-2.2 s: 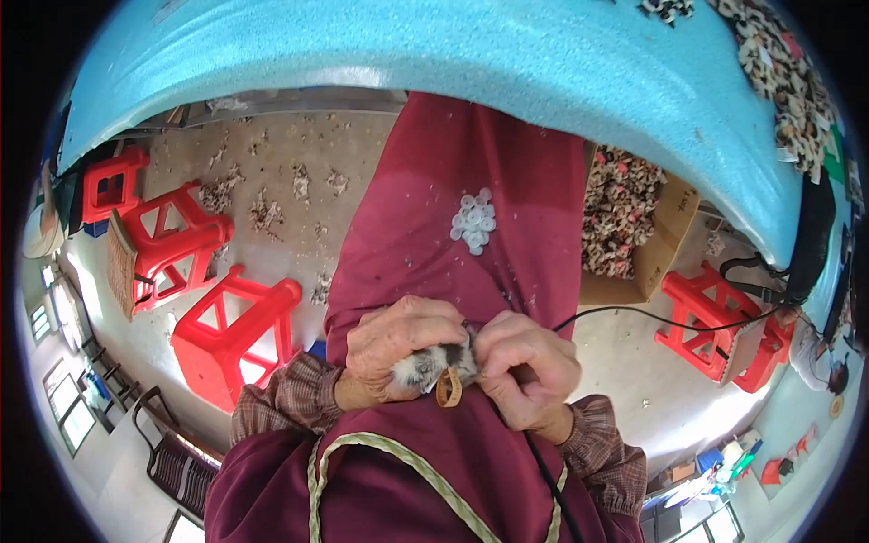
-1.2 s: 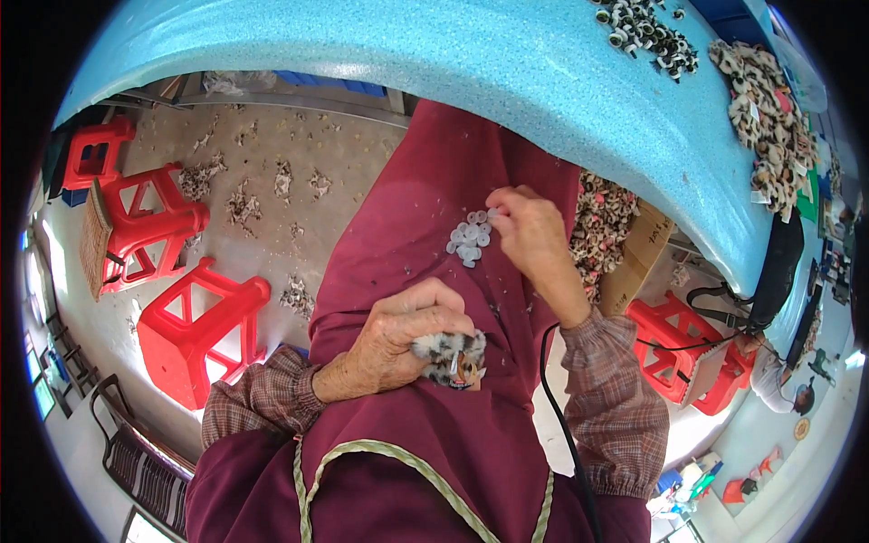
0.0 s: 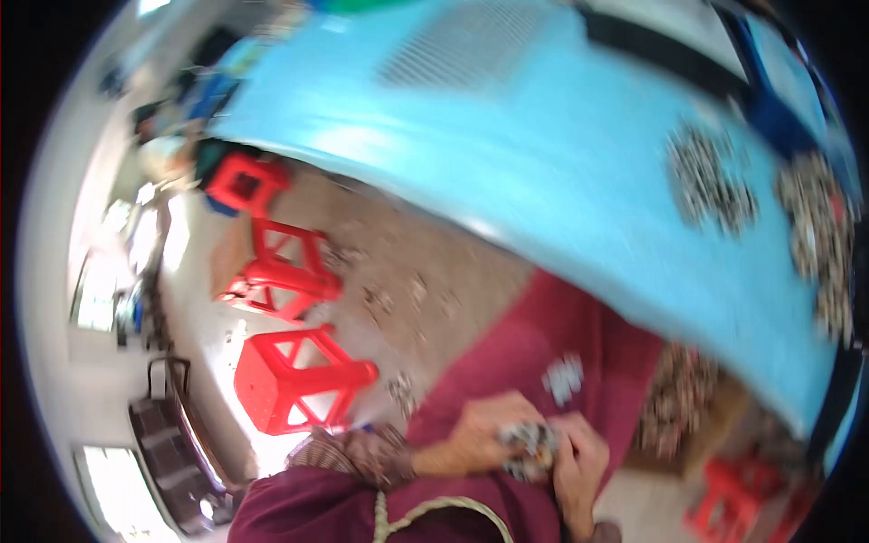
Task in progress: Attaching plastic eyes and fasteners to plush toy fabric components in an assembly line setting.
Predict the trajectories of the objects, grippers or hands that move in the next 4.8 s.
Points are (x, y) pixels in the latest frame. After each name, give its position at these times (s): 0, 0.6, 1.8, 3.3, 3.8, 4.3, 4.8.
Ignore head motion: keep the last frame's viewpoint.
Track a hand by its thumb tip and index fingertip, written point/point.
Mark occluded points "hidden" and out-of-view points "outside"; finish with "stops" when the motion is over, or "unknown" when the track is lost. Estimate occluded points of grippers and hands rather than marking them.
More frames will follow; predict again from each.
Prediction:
spotted plush toy skin with tan loop: (528, 449) (549, 380) (527, 443) (541, 403) (545, 395) hidden hidden
left hand: (528, 444)/(537, 423) (555, 405)/(552, 387) (541, 439)/(546, 418) (530, 400)/(538, 389) (540, 404)/(545, 394) (552, 420)/(561, 407) (558, 396)/(565, 380)
right hand: (557, 430)/(549, 424) (567, 393)/(561, 378) (552, 424)/(554, 417) (570, 415)/(576, 409) (562, 428)/(569, 415) (553, 423)/(565, 416) (553, 413)/(570, 398)

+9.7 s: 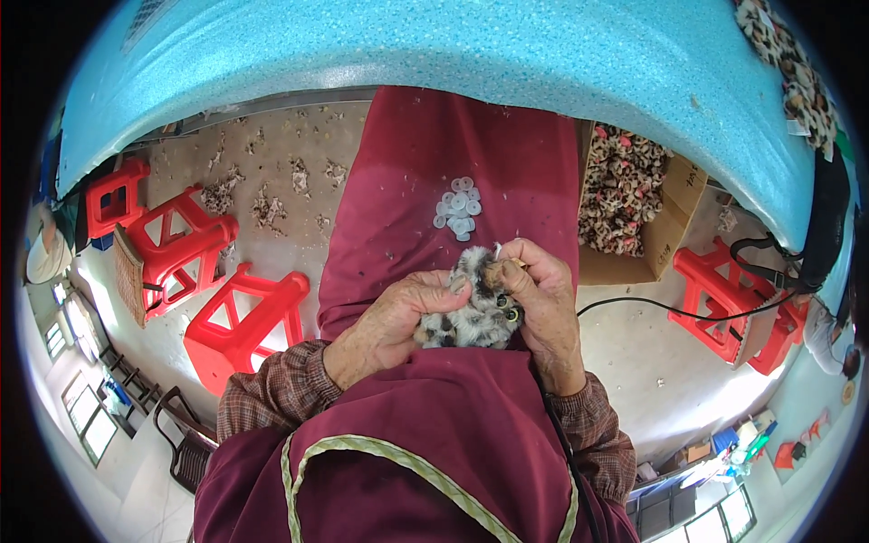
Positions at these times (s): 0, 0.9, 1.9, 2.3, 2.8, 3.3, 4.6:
spotted plush toy skin with tan loop: (471, 308) (443, 279) (439, 279) (443, 283) (456, 304) (466, 304) (472, 294)
black plastic toy eye: hidden (642, 5) (660, 26) (486, 277) (482, 276) hidden hidden
left hand: (460, 288)/(478, 290) (429, 258)/(458, 261) (420, 252)/(453, 252) (424, 252)/(459, 253) (446, 276)/(474, 272) (454, 288)/(476, 286) (466, 320)/(470, 282)
right hand: (498, 262)/(492, 275) (618, 8)/(645, 6) (664, 42)/(657, 23) (498, 279)/(494, 257) (482, 275)/(479, 258) (486, 263)/(482, 247) (488, 305)/(488, 293)

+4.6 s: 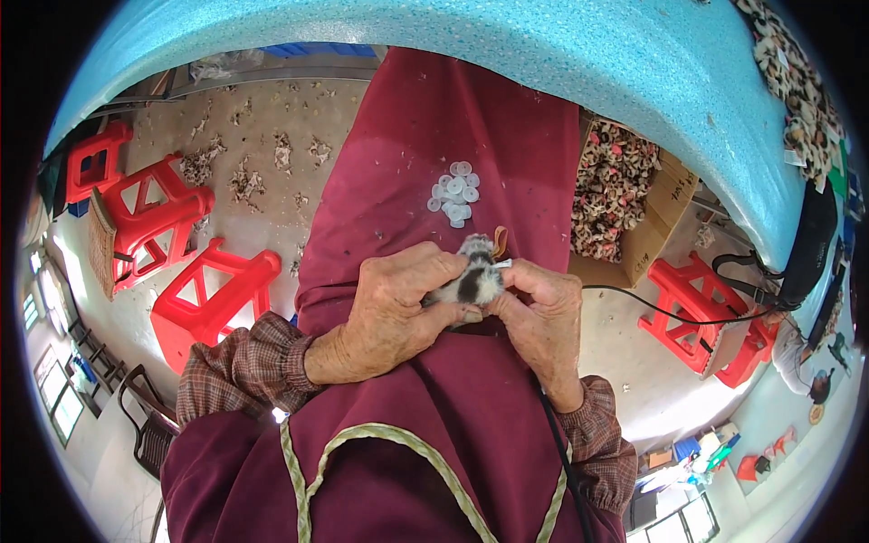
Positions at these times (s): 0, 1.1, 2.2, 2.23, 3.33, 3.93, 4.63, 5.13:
spotted plush toy skin with tan loop: (472, 278) (418, 347) (409, 354) (410, 355) (437, 354) (426, 368) (418, 320) (430, 261)
translucent plastic washer: hidden hidden hidden hidden (450, 195) (417, 333) hidden hidden
left hand: (463, 306)/(473, 265) (383, 328)/(392, 332) (367, 340)/(379, 340) (367, 339)/(380, 341) (403, 344)/(417, 333) (402, 367)/(411, 353) (386, 299)/(403, 266) (422, 277)/(434, 253)
right hand: (487, 291)/(489, 279) (447, 374)/(440, 363) (435, 383)/(433, 377) (436, 383)/(434, 376) (455, 189)/(455, 181) (427, 335)/(418, 325) (431, 296)/(424, 291) (447, 294)/(446, 272)

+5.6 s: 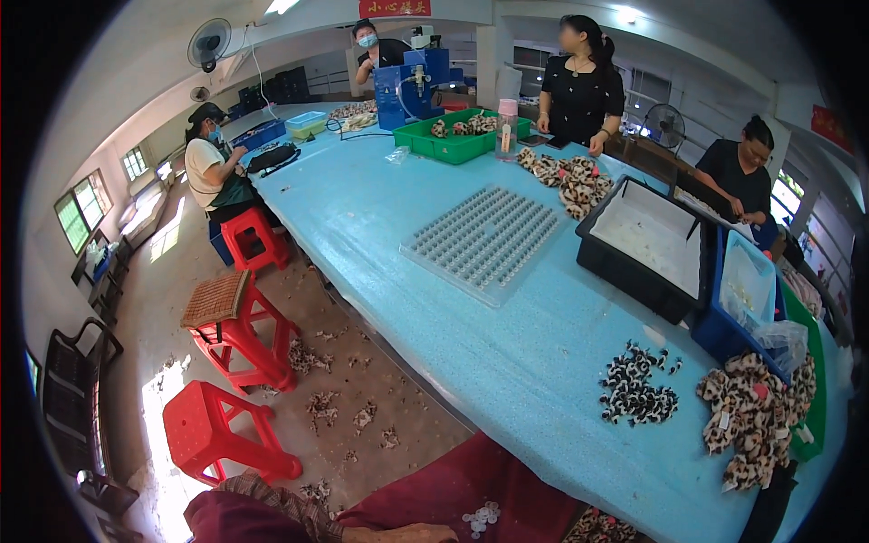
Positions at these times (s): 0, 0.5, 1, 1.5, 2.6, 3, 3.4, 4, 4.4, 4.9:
left hand: outside/(456, 542) outside/(447, 542) outside outside outside outside outside outside outside outside
right hand: outside outside/(457, 542) outside outside/(454, 542) outside outside outside outside outside outside

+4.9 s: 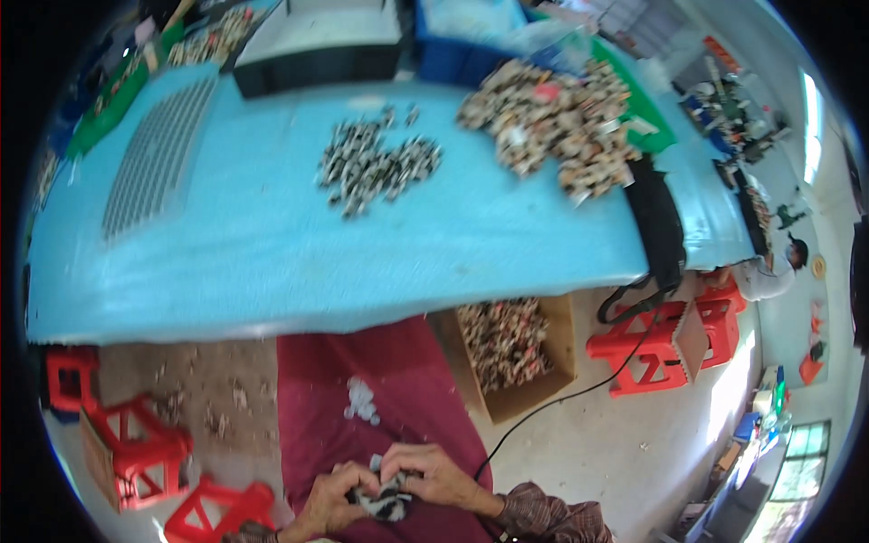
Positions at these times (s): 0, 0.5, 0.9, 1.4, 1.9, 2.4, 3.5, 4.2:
spotted plush toy skin with tan loop: (384, 497) (382, 475) (596, 164) hidden hidden hidden hidden hidden
spotted plush toy skin with pink patch: (546, 102) (546, 102) (546, 102) (543, 105) (552, 93) (357, 392) (375, 423) (382, 425)
left hand: (380, 504)/(372, 489) (381, 489)/(380, 464) (359, 428)/(373, 416) (355, 422)/(361, 424) (351, 417)/(353, 411) (382, 412)/(358, 378) (384, 427)/(370, 397) (373, 424)/(370, 408)
right hand: (393, 480)/(387, 475) (405, 469)/(394, 460) (635, 179)/(623, 174) (560, 120)/(558, 103) (576, 102)/(574, 93) (395, 388)/(391, 373) (387, 404)/(382, 398) (384, 430)/(388, 408)

